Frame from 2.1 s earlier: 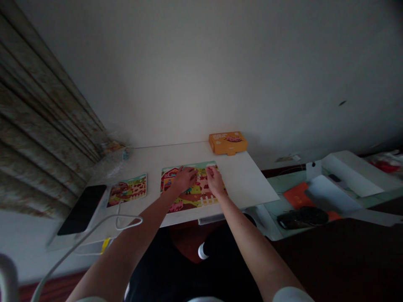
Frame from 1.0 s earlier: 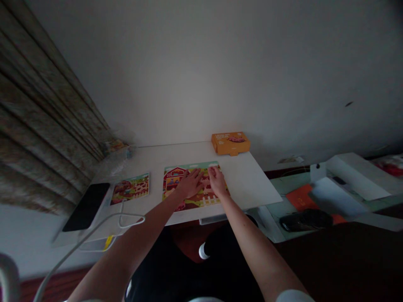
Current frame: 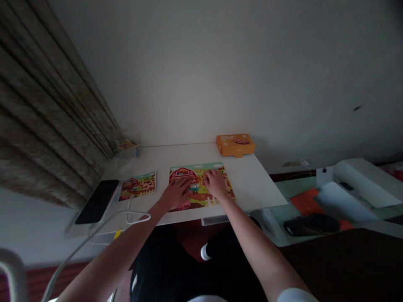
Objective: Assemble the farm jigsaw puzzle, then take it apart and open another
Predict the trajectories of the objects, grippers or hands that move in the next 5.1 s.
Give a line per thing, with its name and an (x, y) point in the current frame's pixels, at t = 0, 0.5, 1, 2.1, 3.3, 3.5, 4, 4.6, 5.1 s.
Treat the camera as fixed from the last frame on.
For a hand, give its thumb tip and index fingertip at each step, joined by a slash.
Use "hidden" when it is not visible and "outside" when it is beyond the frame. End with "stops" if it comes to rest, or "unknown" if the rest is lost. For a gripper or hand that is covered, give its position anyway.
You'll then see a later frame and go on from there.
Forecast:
farm jigsaw puzzle: (200, 187) (201, 187) (216, 186) (239, 181) (196, 186) (192, 189) stops
left hand: (190, 191)/(194, 181) (177, 200)/(180, 188) (175, 203)/(179, 192) (176, 203)/(178, 192) (184, 196)/(186, 185) (192, 197)/(193, 185) (191, 199)/(190, 185) (186, 198)/(187, 184) (188, 196)/(187, 184)
right hand: (205, 177)/(203, 176) (203, 184)/(205, 175) (223, 182)/(223, 173) (253, 180)/(262, 174) (209, 187)/(220, 178) (201, 193)/(207, 181) unknown

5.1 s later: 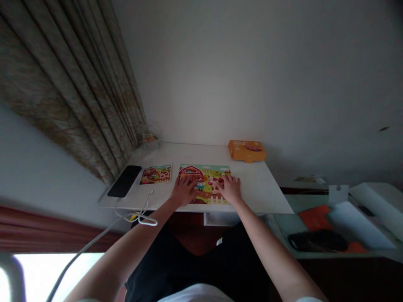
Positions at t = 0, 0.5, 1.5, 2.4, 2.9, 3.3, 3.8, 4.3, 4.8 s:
farm jigsaw puzzle: (205, 184) (203, 176) stops
left hand: (198, 190)/(198, 179) (195, 170)/(192, 165) (198, 151)/(193, 158) (203, 176)/(203, 166) (200, 161)/(199, 157) (201, 169)/(198, 165) (203, 174)/(197, 173) (202, 171)/(197, 174) (201, 166)/(195, 171)
right hand: (216, 182)/(220, 178) (211, 170)/(215, 165) (209, 154)/(212, 163) (206, 177)/(206, 168) (208, 164)/(206, 159) (215, 166)/(216, 163) (215, 177)/(219, 175) (213, 172)/(217, 171) (204, 165)/(206, 161)

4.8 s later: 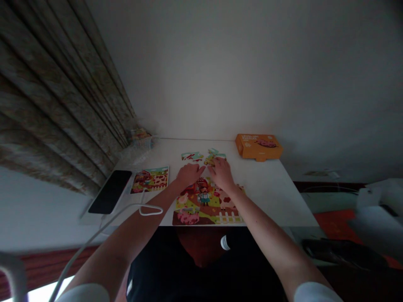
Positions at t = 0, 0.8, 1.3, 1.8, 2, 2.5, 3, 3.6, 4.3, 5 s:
farm jigsaw puzzle: (210, 202) (210, 202) (209, 212) (212, 205) (212, 205) (212, 205) (212, 205) (214, 202) (213, 206) (212, 206)
left hand: (204, 167)/(197, 173) (193, 173)/(191, 168) (181, 198)/(183, 186) (188, 178)/(187, 173) (192, 165)/(189, 159) (198, 174)/(200, 169) (197, 170)/(197, 165) (217, 178)/(213, 173) (207, 158)/(204, 167) (204, 188)/(206, 184)
right hand: (208, 167)/(210, 161) (189, 194)/(193, 178) (188, 208)/(190, 186) (188, 195)/(192, 176) (188, 187)/(194, 169) (202, 178)/(203, 165) (207, 167)/(206, 158) (221, 192)/(227, 185) (218, 183)/(224, 183) (214, 161)/(217, 165)

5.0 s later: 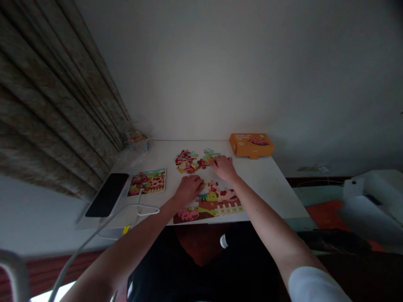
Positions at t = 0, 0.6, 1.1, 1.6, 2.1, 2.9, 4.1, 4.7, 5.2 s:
farm jigsaw puzzle: (209, 204) (208, 205) (209, 207) (209, 207) (210, 199) (207, 202) (203, 199) (201, 170) (202, 168)
left hand: (201, 187)/(203, 183) (211, 191)/(213, 181) (218, 200)/(213, 191) (219, 191)/(212, 193) (221, 185)/(212, 191) (209, 177)/(204, 183) (206, 165)/(201, 162) (203, 204)/(208, 192) (199, 171)/(195, 167)
right hand: (209, 161)/(212, 164) (221, 195)/(221, 186) (217, 193)/(222, 190) (219, 184)/(221, 190) (219, 175)/(225, 191) (211, 157)/(211, 158) (214, 203)/(221, 197) (213, 167)/(213, 168) (205, 197)/(205, 190)

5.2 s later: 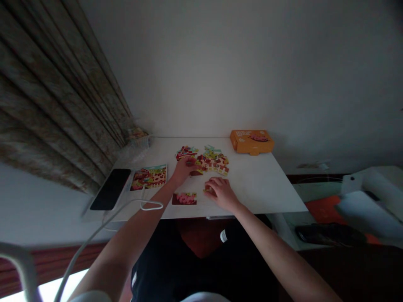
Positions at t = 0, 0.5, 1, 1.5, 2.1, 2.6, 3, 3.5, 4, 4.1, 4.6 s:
handful of puzzle pieces: hidden hidden hidden hidden hidden hidden (208, 163) (207, 160) (210, 162) (211, 162) (218, 161)
left hand: (199, 166)/(196, 162) (189, 193)/(188, 185) (186, 200)/(185, 195) (196, 170)/(196, 163) (202, 159)/(199, 155) (198, 154)/(198, 154) (201, 152)/(204, 155) (203, 165)/(203, 153) (207, 160)/(206, 152) (207, 159)/(206, 153) (154, 146)/(147, 138)
right hand: (205, 191)/(205, 185) (209, 179)/(211, 174) (188, 204)/(191, 193) (213, 172)/(220, 164) (207, 153)/(215, 151) (201, 151)/(208, 154) (200, 159)/(203, 158) (203, 164)/(206, 156) (207, 167)/(206, 160) (206, 166)/(206, 159) (213, 161)/(215, 159)

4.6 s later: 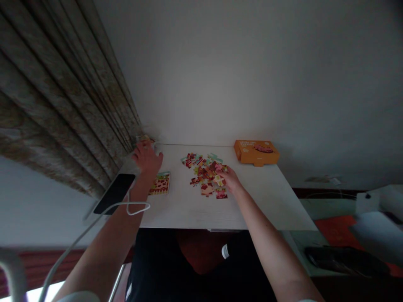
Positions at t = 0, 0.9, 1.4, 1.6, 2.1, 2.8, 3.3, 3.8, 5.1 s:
farm jigsaw puzzle: (207, 174) (207, 174) (207, 174) (207, 174) (205, 174) (208, 171) (208, 179) (207, 181) (210, 187)
clear plastic bag: (139, 156) (179, 167) (161, 161) (154, 164) (154, 167) stops
handful of puzzle pieces: (221, 170) (184, 173) (174, 171) (170, 170) (160, 168) stops
left hand: (160, 153)/(153, 145) (175, 171)/(175, 173) (164, 164)/(165, 165) (159, 163)/(160, 163) (180, 176)/(185, 169) (202, 159)/(197, 154) (208, 183)/(207, 170) (208, 192)/(207, 176) (204, 172)/(201, 172)
right hand: (216, 171)/(219, 168) (180, 163)/(181, 166) unknown

